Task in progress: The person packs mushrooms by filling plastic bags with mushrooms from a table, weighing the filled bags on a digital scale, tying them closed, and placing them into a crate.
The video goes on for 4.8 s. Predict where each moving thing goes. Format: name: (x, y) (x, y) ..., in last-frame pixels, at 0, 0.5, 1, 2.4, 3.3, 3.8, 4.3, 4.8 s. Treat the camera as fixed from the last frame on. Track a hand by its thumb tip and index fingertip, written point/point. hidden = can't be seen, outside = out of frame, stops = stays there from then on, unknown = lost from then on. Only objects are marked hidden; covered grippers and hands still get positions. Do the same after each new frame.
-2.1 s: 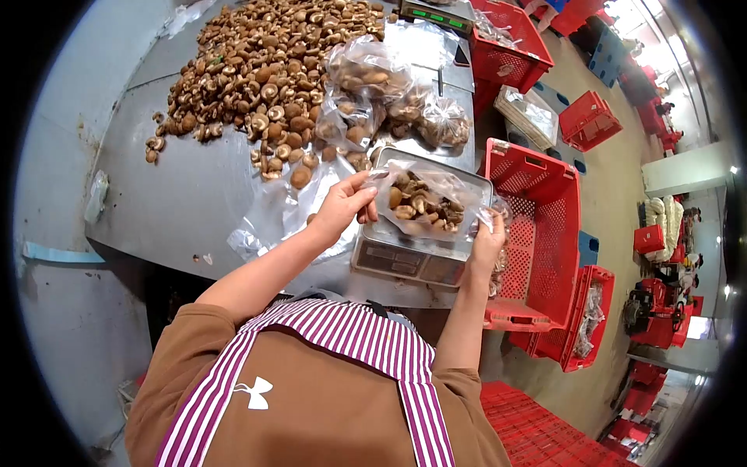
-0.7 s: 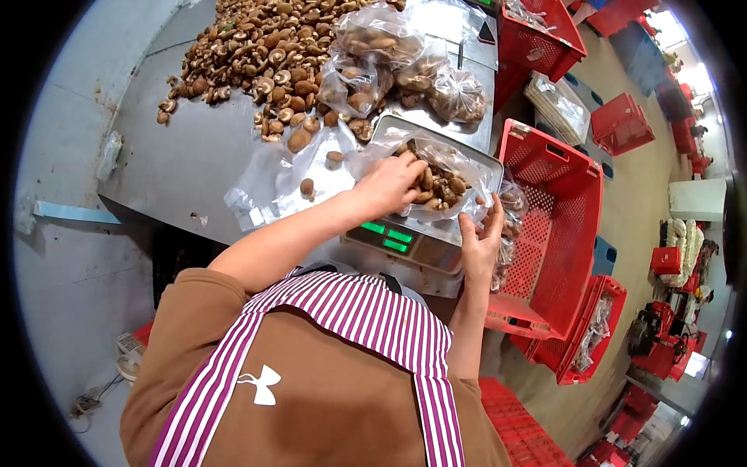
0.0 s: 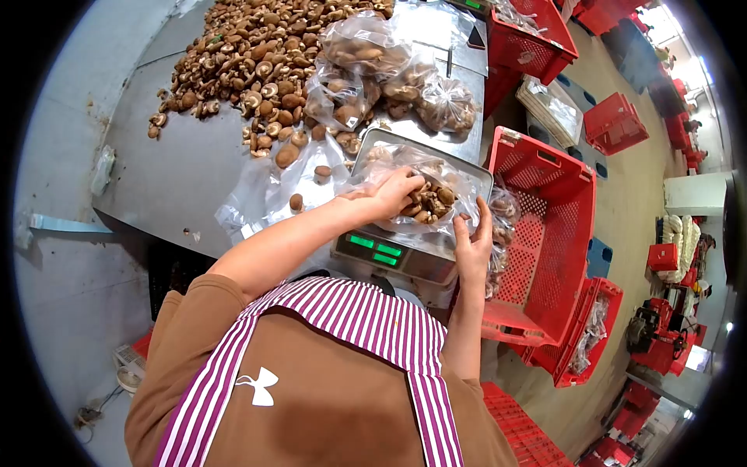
clear plastic bag of mushrooms: (423, 194) (409, 190) (409, 190) (407, 195) (369, 215) (384, 211) (403, 208) (415, 206)
brown mushroom: hidden (323, 195) (284, 153) hidden hidden hidden hidden hidden
left hand: (409, 199)/(419, 185) (314, 178)/(332, 164) (262, 148)/(259, 138) (372, 171)/(369, 173) (356, 196)/(370, 199) (371, 182)/(375, 179) (387, 168)/(388, 175) (382, 135)/(391, 135)
right hand: (456, 219)/(479, 199) (474, 226)/(487, 210) (497, 224)/(500, 210) (477, 222)/(481, 221) (427, 217)/(417, 197) (407, 219)/(408, 220) (431, 199)/(417, 195) (408, 242)/(414, 235)

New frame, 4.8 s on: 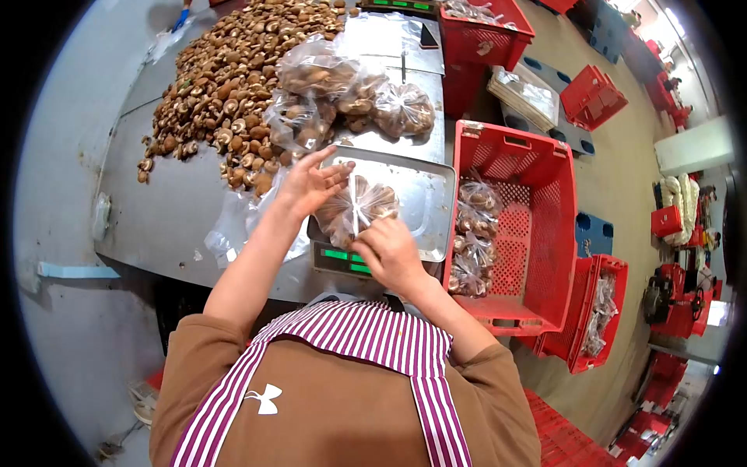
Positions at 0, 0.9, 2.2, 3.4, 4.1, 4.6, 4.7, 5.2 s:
clear plastic bag of mushrooms: (356, 210) (506, 285) stops
clear plastic bag of mushrooms: (300, 121) (300, 121) (299, 118) (373, 188) (370, 171) (390, 178) stops
brown mushroom: hidden hidden hidden hidden hidden hidden (410, 178) (313, 120)
left hand: (325, 151)/(338, 149) (330, 184)/(338, 178) (270, 99)/(274, 102) (333, 169)/(341, 154) (396, 190)/(403, 180) (391, 186)/(395, 165) (401, 188)/(407, 167) (330, 139)/(308, 101)
right hand: (361, 246)/(366, 238) (526, 278)/(523, 272) (518, 256)/(515, 253) (453, 206)/(464, 187) (416, 192)/(423, 176) (436, 190)/(440, 187) (433, 187)/(434, 185) (438, 202)/(443, 193)

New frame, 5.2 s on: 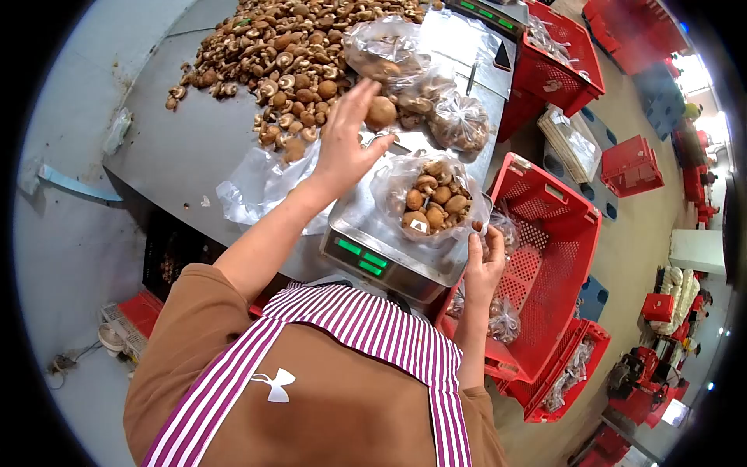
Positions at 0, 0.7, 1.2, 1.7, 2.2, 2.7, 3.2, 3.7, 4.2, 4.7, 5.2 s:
clear plastic bag of mushrooms: (432, 198) (441, 206) (428, 230) (411, 219) (421, 220) (422, 226) (425, 229) (424, 227) (413, 216) (429, 221) (422, 221)
left hand: (392, 139)/(383, 91) (418, 191)/(419, 196) (415, 213)/(422, 209) (376, 139)/(373, 145) (383, 231)/(388, 215) (390, 230)/(394, 228) (396, 228)/(398, 234) (402, 210)/(410, 191) (380, 173)/(388, 152) (402, 237)/(418, 216) (391, 153)/(398, 147)
right hand: (474, 236)/(481, 228) (481, 234)/(475, 227) (446, 232)/(446, 225) (424, 263)/(427, 261) (419, 261)/(426, 262) (425, 257)/(428, 256) (427, 251)/(427, 251) (424, 250)/(427, 250) (428, 253)/(429, 254) (426, 214)/(416, 200) (382, 265)/(394, 256)

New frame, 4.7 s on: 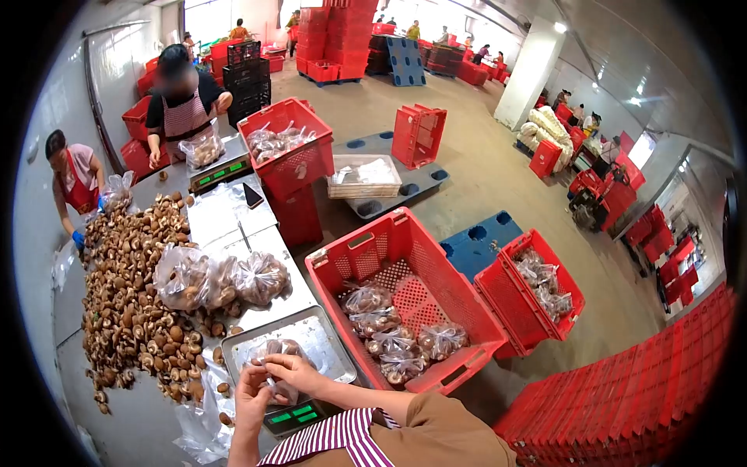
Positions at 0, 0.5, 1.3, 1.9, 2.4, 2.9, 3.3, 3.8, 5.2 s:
clear plastic bag of mushrooms: (280, 364) (275, 369) (359, 298) (362, 290) (365, 300) (363, 294) stops
clear plastic bag of mushrooms: (183, 277) (183, 277) (183, 277) (183, 277) (183, 277) (183, 277) (184, 277) (198, 292) (249, 395)
left hand: (270, 389)/(263, 371) (224, 350)/(227, 341) (282, 359)/(284, 345) (285, 342)/(285, 337) (278, 338)/(279, 332) (175, 294)/(166, 283) (174, 273)/(173, 263) (136, 252)/(143, 239) (219, 383)/(216, 365)
right hand: (269, 364)/(260, 362) (279, 413)/(280, 402) (368, 278)/(365, 276) (372, 271)/(385, 267) (378, 295)/(380, 296) (373, 293)/(377, 288) (415, 324)/(416, 319) (386, 315)/(382, 311) (309, 364)/(310, 340)

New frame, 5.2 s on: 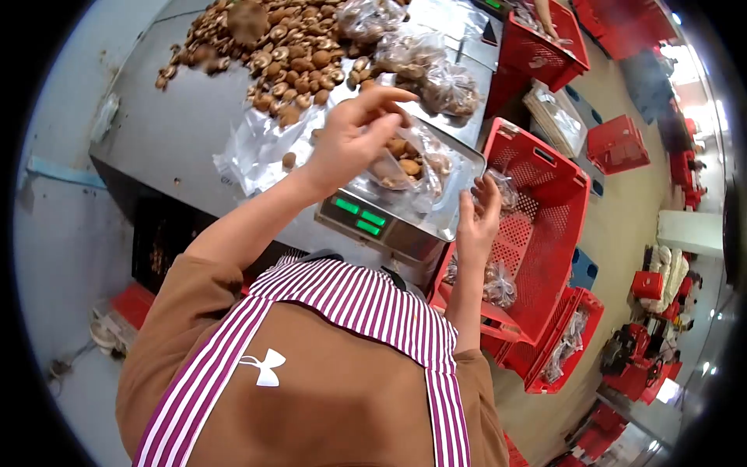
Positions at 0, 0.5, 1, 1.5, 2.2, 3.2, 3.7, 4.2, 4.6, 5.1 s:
clear plastic bag of mushrooms: (409, 163) (395, 150) (384, 148) (396, 146) (395, 147) (431, 151) (427, 167) (393, 159) (399, 163) (398, 164)
brown mushroom: hidden hidden hidden (408, 144) (373, 61) hidden hidden hidden hidden hidden
left hand: (391, 120)/(410, 103) (383, 145)/(385, 139) (367, 160)/(379, 129) (408, 159)/(418, 135) (358, 55)/(360, 31) (392, 112)/(397, 118) (399, 155)/(408, 147) (376, 112)/(377, 117) (388, 142)/(395, 142) (387, 129)/(393, 127)
right hand: (464, 196)/(484, 179) (438, 190)/(451, 182) (444, 166)/(443, 162) (456, 171)/(453, 170) (460, 178)/(466, 167) (468, 148)/(460, 156) (436, 166)/(433, 161) (405, 188)/(409, 184) (421, 157)/(415, 143) (422, 160)/(412, 163)

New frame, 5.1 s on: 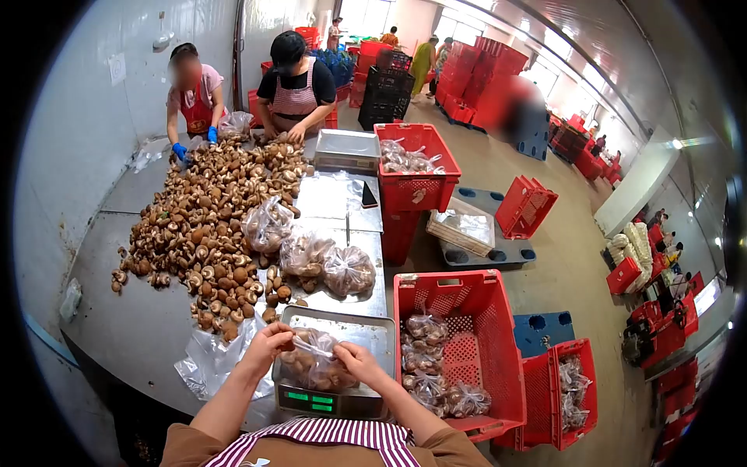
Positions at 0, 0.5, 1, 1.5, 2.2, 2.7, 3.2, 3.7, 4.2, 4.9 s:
clear plastic bag of mushrooms: (315, 361) (312, 358) (368, 358) (464, 373) (464, 374) (464, 374) (464, 374) (464, 374) (464, 374) hidden
clear plastic bag of mushrooms: (306, 256) (306, 256) (306, 256) (306, 256) (316, 257) (346, 253) (354, 350) (316, 361) (323, 364) (303, 356)
left hand: (297, 340)/(301, 336) (297, 318)/(296, 320) (385, 377)/(391, 366) (331, 311)/(331, 300) (320, 240)/(320, 241) (322, 212)/(326, 212) (319, 322)/(322, 322) (270, 338)/(275, 332) (316, 351)/(317, 332) (272, 339)/(279, 335)
right hand: (333, 350)/(328, 354) (307, 379)/(319, 376) (377, 370)/(385, 353) (478, 374)/(477, 367) (459, 394)/(460, 392) (424, 345)/(422, 339) (414, 363)/(411, 359) (391, 363)/(392, 353) (366, 373)/(369, 360) (371, 342)/(364, 344)

